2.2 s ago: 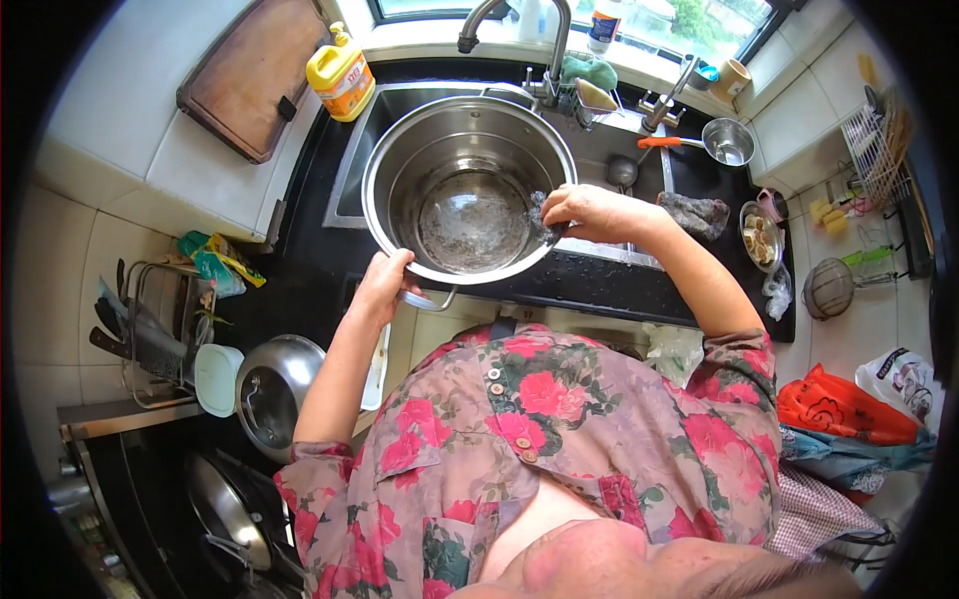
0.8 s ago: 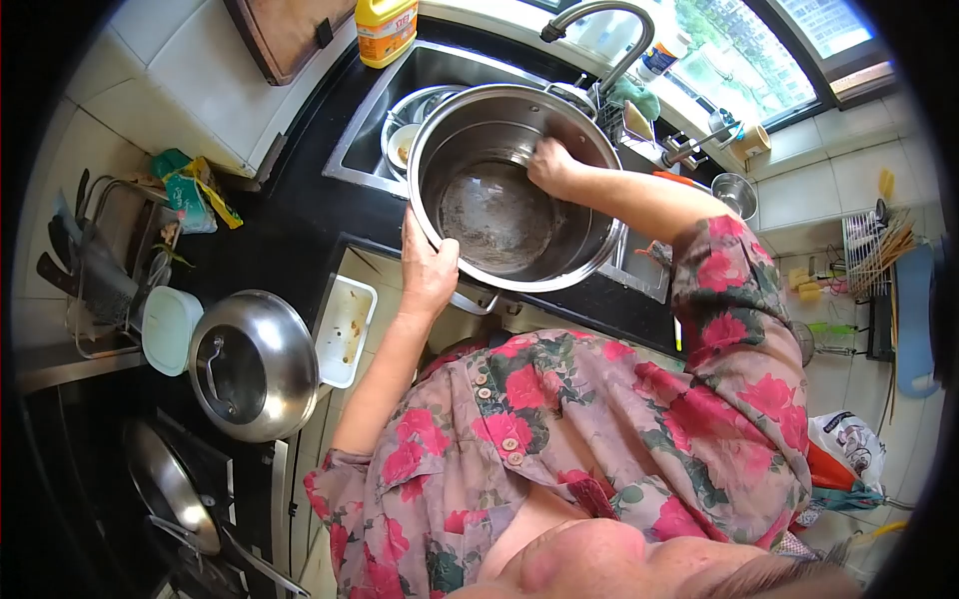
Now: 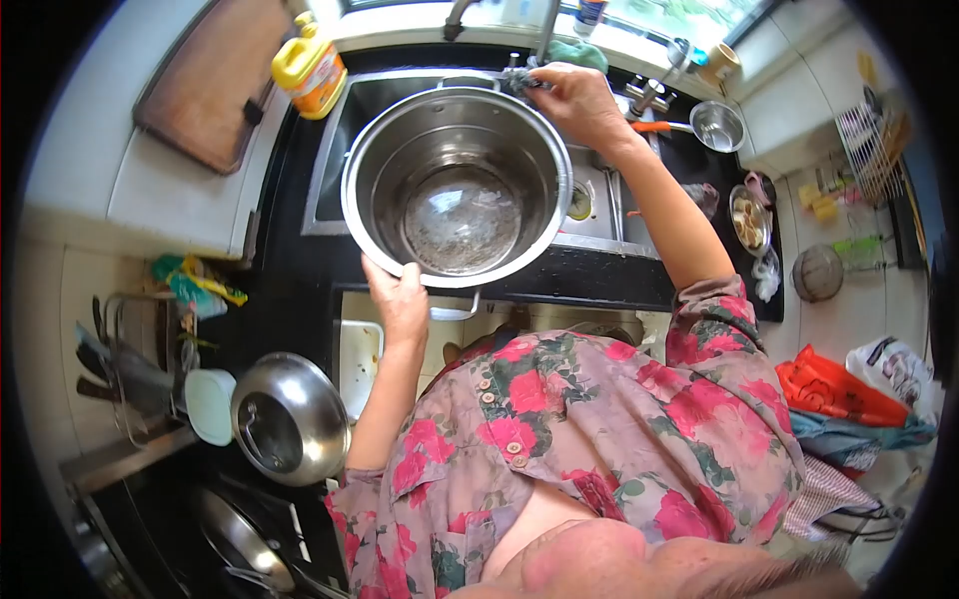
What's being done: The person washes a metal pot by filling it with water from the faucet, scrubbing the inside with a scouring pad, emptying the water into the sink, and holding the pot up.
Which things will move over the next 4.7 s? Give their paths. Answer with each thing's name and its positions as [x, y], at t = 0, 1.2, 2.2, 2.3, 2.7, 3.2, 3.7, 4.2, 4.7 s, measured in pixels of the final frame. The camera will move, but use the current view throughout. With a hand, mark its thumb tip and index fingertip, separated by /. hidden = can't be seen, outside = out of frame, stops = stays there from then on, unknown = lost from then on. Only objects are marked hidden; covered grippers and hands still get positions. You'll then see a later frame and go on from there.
large steel pot: [457, 186] [428, 238] [415, 222] [411, 221] [414, 211] [432, 180] [393, 186] [367, 135] [365, 130]
steel wool scouring pad: [520, 82] [551, 168] [576, 164] [571, 173] [571, 173] [571, 173] [571, 173] hidden hidden
left hand: [409, 267]/[385, 235] [358, 317]/[323, 288] [348, 309]/[328, 279] [345, 307]/[328, 283] [346, 297]/[336, 279] [363, 330]/[381, 327] [338, 327]/[344, 286] [303, 259]/[310, 218] [298, 231]/[310, 196]
right hand: [529, 91]/[528, 78] [554, 172]/[549, 165] [592, 149]/[591, 144] [602, 153]/[606, 146] [584, 130]/[571, 140] [540, 140]/[511, 120] [503, 154]/[480, 138] [504, 70]/[508, 78] [498, 69]/[501, 79]

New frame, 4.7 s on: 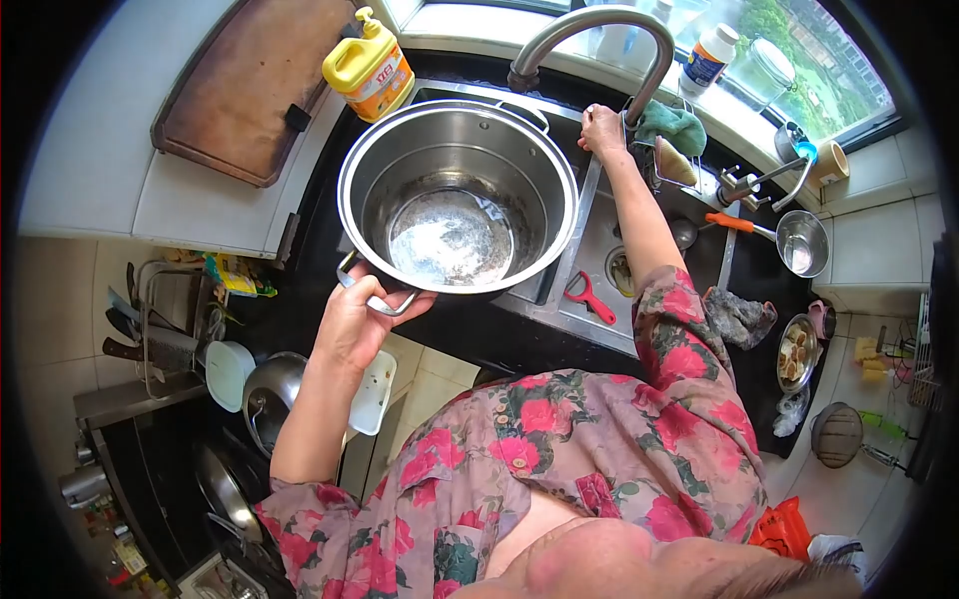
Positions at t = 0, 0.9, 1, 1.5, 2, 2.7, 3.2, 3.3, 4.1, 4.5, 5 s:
large steel pot: [457, 196] [451, 144] [449, 145] [476, 166] [529, 191] [579, 192] [499, 189] [489, 190] [446, 172] [422, 147] [465, 151]
left hand: [387, 294]/[394, 247] [340, 162]/[357, 124] [322, 148]/[343, 116] [351, 94]/[366, 115] [416, 109]/[421, 128] [507, 121]/[493, 112] [416, 114]/[407, 110] [403, 118]/[395, 113] [307, 123]/[320, 126] [313, 82]/[341, 73] [325, 131]/[349, 119]
right hand: [584, 111]/[584, 121] [547, 132]/[554, 137] [550, 142]/[562, 153] [591, 178]/[596, 186] [688, 225]/[672, 211] [721, 252]/[700, 233] [662, 224]/[640, 214] [651, 223]/[629, 213] [574, 185]/[563, 190] [493, 149]/[503, 158] [565, 130]/[572, 143]

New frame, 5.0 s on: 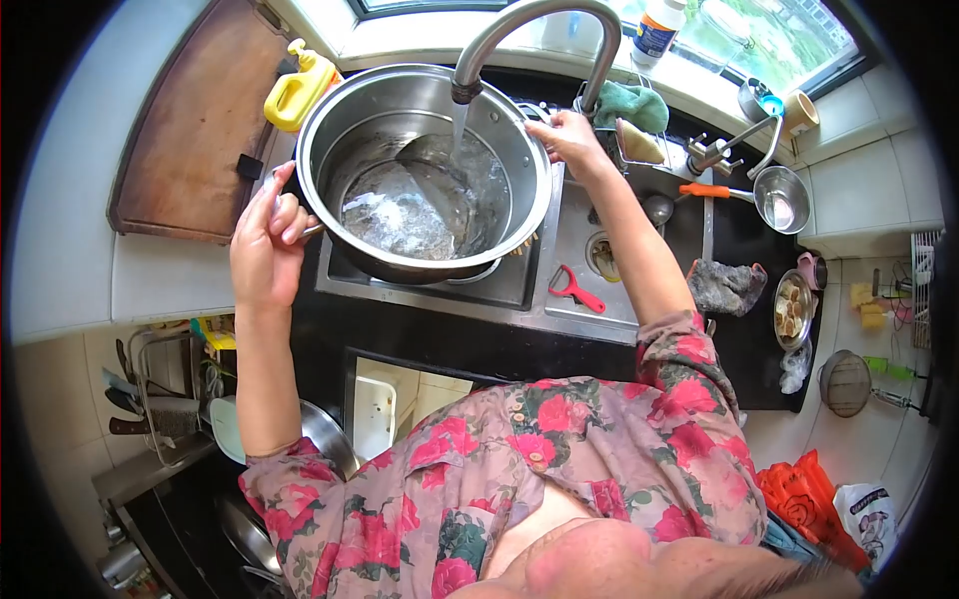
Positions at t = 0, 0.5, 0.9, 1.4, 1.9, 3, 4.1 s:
large steel pot: [423, 169] [430, 187] [437, 185] [473, 250] [561, 298] [579, 414] [697, 408]
left hand: [272, 184]/[295, 165] [293, 196]/[312, 177] [307, 210]/[320, 185] [303, 237]/[327, 229] [419, 227]/[420, 233] [527, 436]/[534, 408] [600, 391]/[617, 367]
right hand: [524, 123]/[534, 134] [532, 138]/[526, 104] [535, 134]/[551, 96] [625, 204]/[610, 187] [708, 320]/[698, 279] [665, 455]/[681, 437] [699, 501]/[731, 463]

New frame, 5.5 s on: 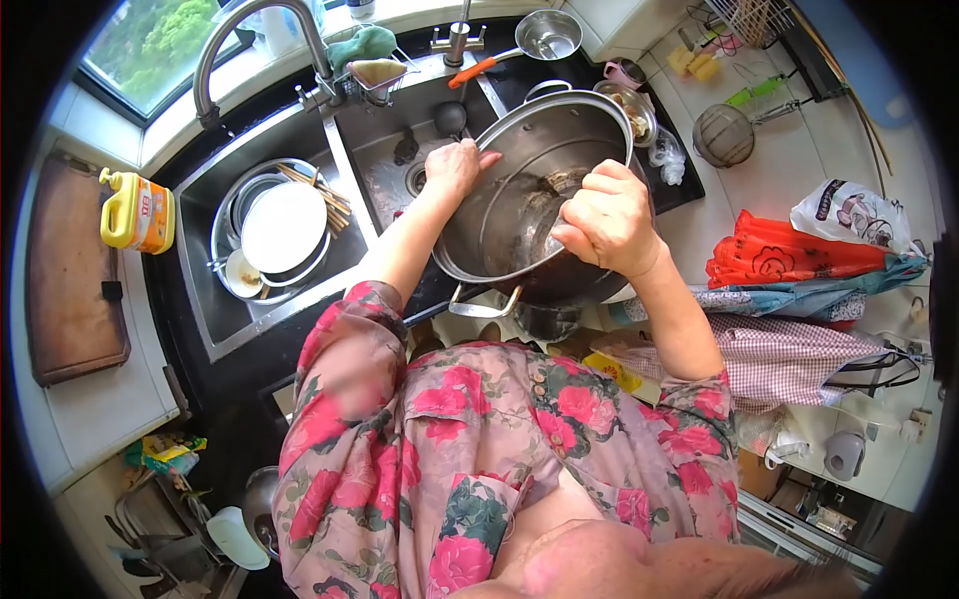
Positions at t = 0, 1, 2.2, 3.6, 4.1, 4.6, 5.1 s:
large steel pot: [536, 198] [532, 187] [485, 185] [454, 186] [508, 201] [557, 213] [613, 232]
left hand: [498, 159]/[468, 156] [473, 164]/[483, 153] [442, 247]/[433, 233] [423, 246]/[417, 245] [463, 281]/[453, 270] [488, 290]/[479, 274] [451, 286]/[418, 244]
right hand: [547, 233]/[576, 221] [545, 223]/[581, 212] [420, 116]/[460, 117] [384, 133]/[413, 132] [524, 199]/[543, 208] [590, 237]/[603, 243] [631, 242]/[642, 253]

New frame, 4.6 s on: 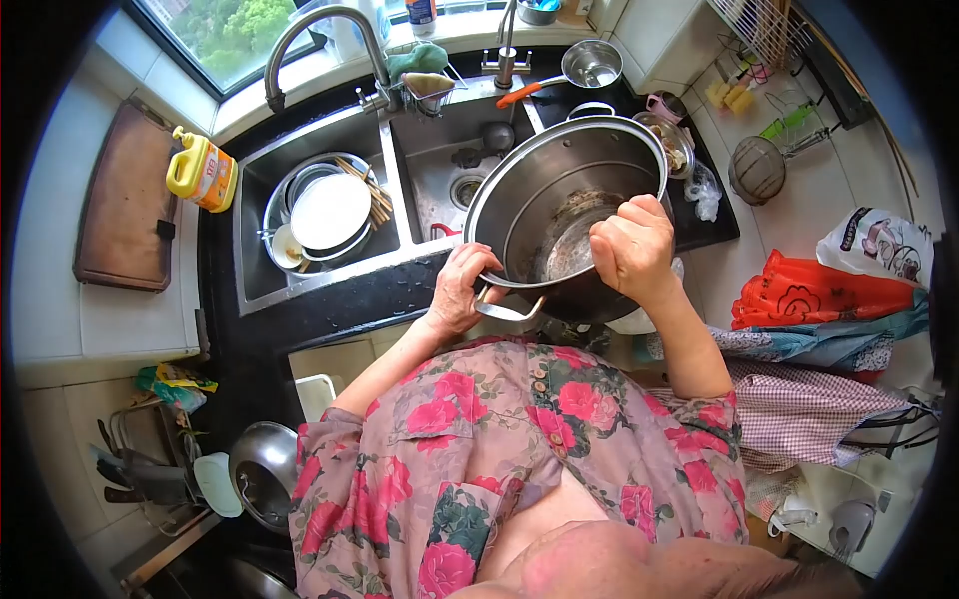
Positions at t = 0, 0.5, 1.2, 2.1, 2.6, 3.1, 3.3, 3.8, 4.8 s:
large steel pot: [568, 214] [613, 231] [599, 238] [432, 247] [408, 257] [418, 254] [421, 254] [445, 273] [428, 267]
left hand: [502, 284]/[495, 267] [472, 279]/[448, 237] [483, 260]/[503, 271] [376, 318]/[377, 318] [372, 340]/[368, 333] [379, 337]/[370, 328] [358, 333]/[343, 320] [359, 338]/[303, 334] [383, 319]/[359, 290]
right hand: [588, 233]/[603, 241] [631, 243]/[643, 257] [613, 294]/[632, 300] [460, 317]/[488, 312] [464, 305]/[486, 296] [475, 302]/[494, 292] [478, 298]/[498, 291] [516, 274]/[521, 248] [528, 326]/[514, 311]

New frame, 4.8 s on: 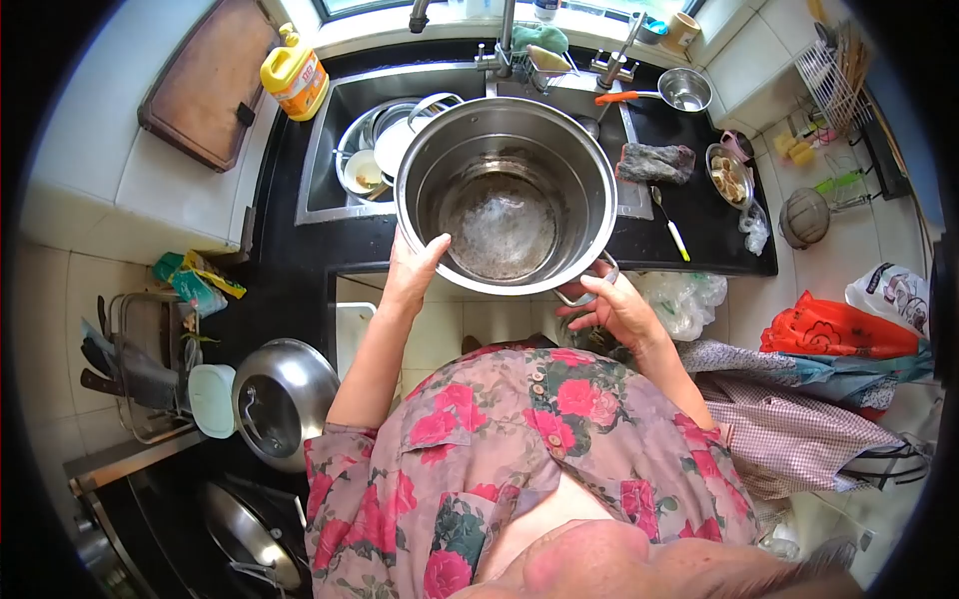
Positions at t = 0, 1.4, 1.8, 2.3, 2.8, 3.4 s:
large steel pot: [505, 196] outside outside outside outside outside
left hand: [446, 235]/[428, 206] outside outside outside outside outside
right hand: [588, 274]/[572, 263] outside outside outside outside outside

